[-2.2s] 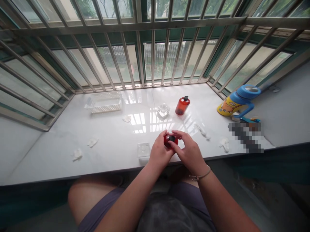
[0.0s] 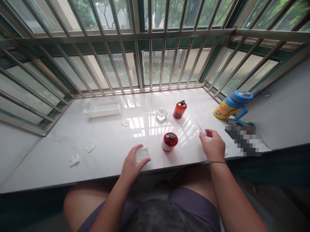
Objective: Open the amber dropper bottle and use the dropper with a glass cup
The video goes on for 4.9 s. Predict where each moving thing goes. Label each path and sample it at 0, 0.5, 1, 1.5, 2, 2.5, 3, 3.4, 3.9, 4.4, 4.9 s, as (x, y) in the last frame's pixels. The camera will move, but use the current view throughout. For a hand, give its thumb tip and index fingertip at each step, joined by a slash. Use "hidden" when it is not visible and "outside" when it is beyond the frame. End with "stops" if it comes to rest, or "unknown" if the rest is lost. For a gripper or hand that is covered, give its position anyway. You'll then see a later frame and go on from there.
amber bottle: (169, 142) (169, 142) (169, 142) (169, 142) (169, 142) (169, 142) (169, 142) (169, 142) (168, 140) (192, 127) (191, 122)
black bottle cap: (172, 137) (172, 137) (172, 137) (172, 137) (172, 137) (172, 137) (172, 137) (172, 137) (186, 127) (197, 119) (195, 118)
square clear glass container: (142, 155) (142, 157) (140, 158) (141, 158) (140, 157) (140, 157) (139, 158) (139, 158) (143, 156) (164, 130) (167, 121)
white dropper with clear tube: (202, 132) (150, 157) (145, 156) (140, 156) (141, 156) (140, 157) (141, 156) (141, 157) (143, 154) (164, 127) (168, 118)
left hand: (148, 157)/(142, 146) (147, 158)/(142, 147) (144, 159)/(142, 148) (148, 159)/(141, 147) (150, 159)/(141, 147) (148, 159)/(141, 146) (145, 160)/(141, 146) (143, 159)/(141, 147) (148, 160)/(144, 145) (172, 135)/(166, 122) (172, 126)/(166, 118)
right hand: (202, 133)/(205, 130) (154, 161)/(150, 155) (145, 159)/(139, 151) (147, 161)/(148, 140) (149, 163)/(149, 147) (149, 161)/(151, 155) (144, 156)/(144, 153) (141, 156)/(143, 154) (163, 144)/(167, 130) (188, 125)/(197, 117) (183, 124)/(195, 116)

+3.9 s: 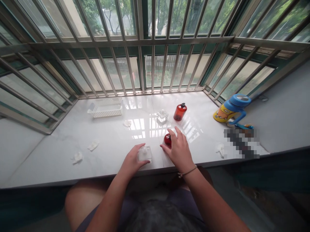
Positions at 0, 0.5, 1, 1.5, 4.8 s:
amber bottle: (168, 140) (191, 128) (191, 123) (178, 118) (178, 118)
black bottle cap: (185, 129) (196, 121) (195, 121) hidden (185, 110)
amber bottle: (180, 112) (180, 112) (180, 112) (179, 113) (146, 135)
black bottle cap: (183, 105) (183, 105) (183, 105) (182, 105) (146, 131)
square clear glass container: (144, 154) (163, 129) (169, 119) (160, 119) (160, 119)
square clear glass container: (162, 117) (162, 117) (162, 117) (163, 115) (123, 150)
white dropper with clear tube: (144, 152) (164, 126) (170, 116) (161, 114) (161, 114)
white dropper with clear tube: (163, 113) (163, 113) (163, 113) (162, 112) (122, 147)
left hand: (149, 160)/(145, 145) (172, 137)/(167, 123) (172, 127)/(167, 120) (167, 118)/(160, 110) (111, 221)/(120, 211)
right hand: (164, 144)/(167, 131) (187, 127)/(197, 119) (183, 126)/(194, 118) (183, 106)/(183, 101) (140, 141)/(142, 128)

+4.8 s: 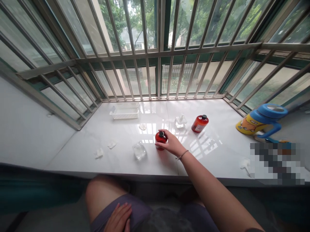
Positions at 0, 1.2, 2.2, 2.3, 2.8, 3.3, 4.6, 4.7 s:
amber bottle: (161, 139) (168, 160) (169, 160) (169, 160) (169, 160) (169, 161) (172, 162) (172, 162)
black bottle cap: (162, 135) (171, 157) (171, 157) stops
left hand: (125, 218)/(134, 210) (173, 164)/(168, 152) (173, 162)/(171, 149) (173, 160)/(174, 152) (172, 160)/(174, 153) (172, 161)/(175, 155) (172, 164)/(175, 162) (170, 164)/(174, 161)
right hand: (156, 144)/(158, 132) (163, 165)/(169, 152) (162, 166)/(169, 151) (163, 166)/(168, 153) (163, 165)/(169, 152) (164, 163)/(169, 153) stops

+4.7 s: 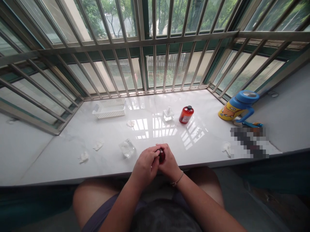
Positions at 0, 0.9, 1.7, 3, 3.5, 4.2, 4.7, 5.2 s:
amber bottle: (161, 157) (161, 157) (161, 156) (162, 157) (161, 155) (157, 155) (152, 143) (151, 144)
black bottle cap: (160, 153) (160, 153) (160, 152) hidden (160, 151) (145, 149) (134, 154) (143, 158)
left hand: (157, 159)/(161, 155) (158, 155)/(162, 153) (160, 155)/(160, 151) (158, 158)/(163, 152) (159, 154)/(161, 151) (145, 152)/(142, 150) (131, 149)/(132, 153) (140, 152)/(143, 156)
right hand: (154, 159)/(157, 146) (153, 161)/(157, 146) (153, 160)/(157, 146) (154, 159)/(157, 146) (155, 159)/(157, 146) (150, 161)/(156, 145) (146, 150)/(152, 135) (149, 166)/(149, 148)

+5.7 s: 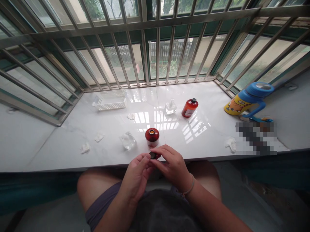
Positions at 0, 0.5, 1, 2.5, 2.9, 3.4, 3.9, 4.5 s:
amber bottle: (152, 137) (152, 137) (152, 137) (152, 137) (153, 136) (176, 129) stops
black bottle cap: (153, 155) (152, 156) (154, 155) (197, 130) stops
square clear glass container: (128, 141) (128, 141) (128, 141) (126, 140) (130, 136) (147, 141) (148, 142) (149, 143)
white dropper with clear tube: (126, 137) (126, 137) (126, 137) (123, 137) (129, 133) (147, 137) stops
left hand: (150, 154)/(152, 155) (150, 155)/(151, 155) (150, 155)/(153, 155) (133, 141)/(118, 134) (134, 134)/(132, 130) (148, 138)/(149, 135) (153, 143)/(146, 134) (155, 147)/(148, 137)
right hand: (152, 159)/(150, 151) (151, 159)/(149, 153) (154, 158)/(152, 152) (155, 144)/(162, 128) (150, 143)/(155, 129) (170, 133)/(179, 122) (172, 133)/(185, 120) (157, 152)/(160, 139)

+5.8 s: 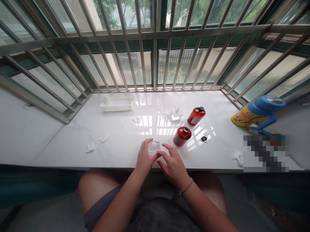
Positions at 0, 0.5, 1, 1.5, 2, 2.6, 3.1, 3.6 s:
white dropper with clear tube: (154, 145) (153, 145) (154, 146) (160, 144) (162, 145) (162, 147) (160, 155) (160, 158)
right hand: (158, 159)/(157, 152) (162, 157)/(161, 152) (153, 149)/(154, 142) (161, 146)/(163, 141) (163, 148)/(164, 143) (162, 149)/(163, 144) (162, 158)/(162, 153) (162, 160)/(160, 156)

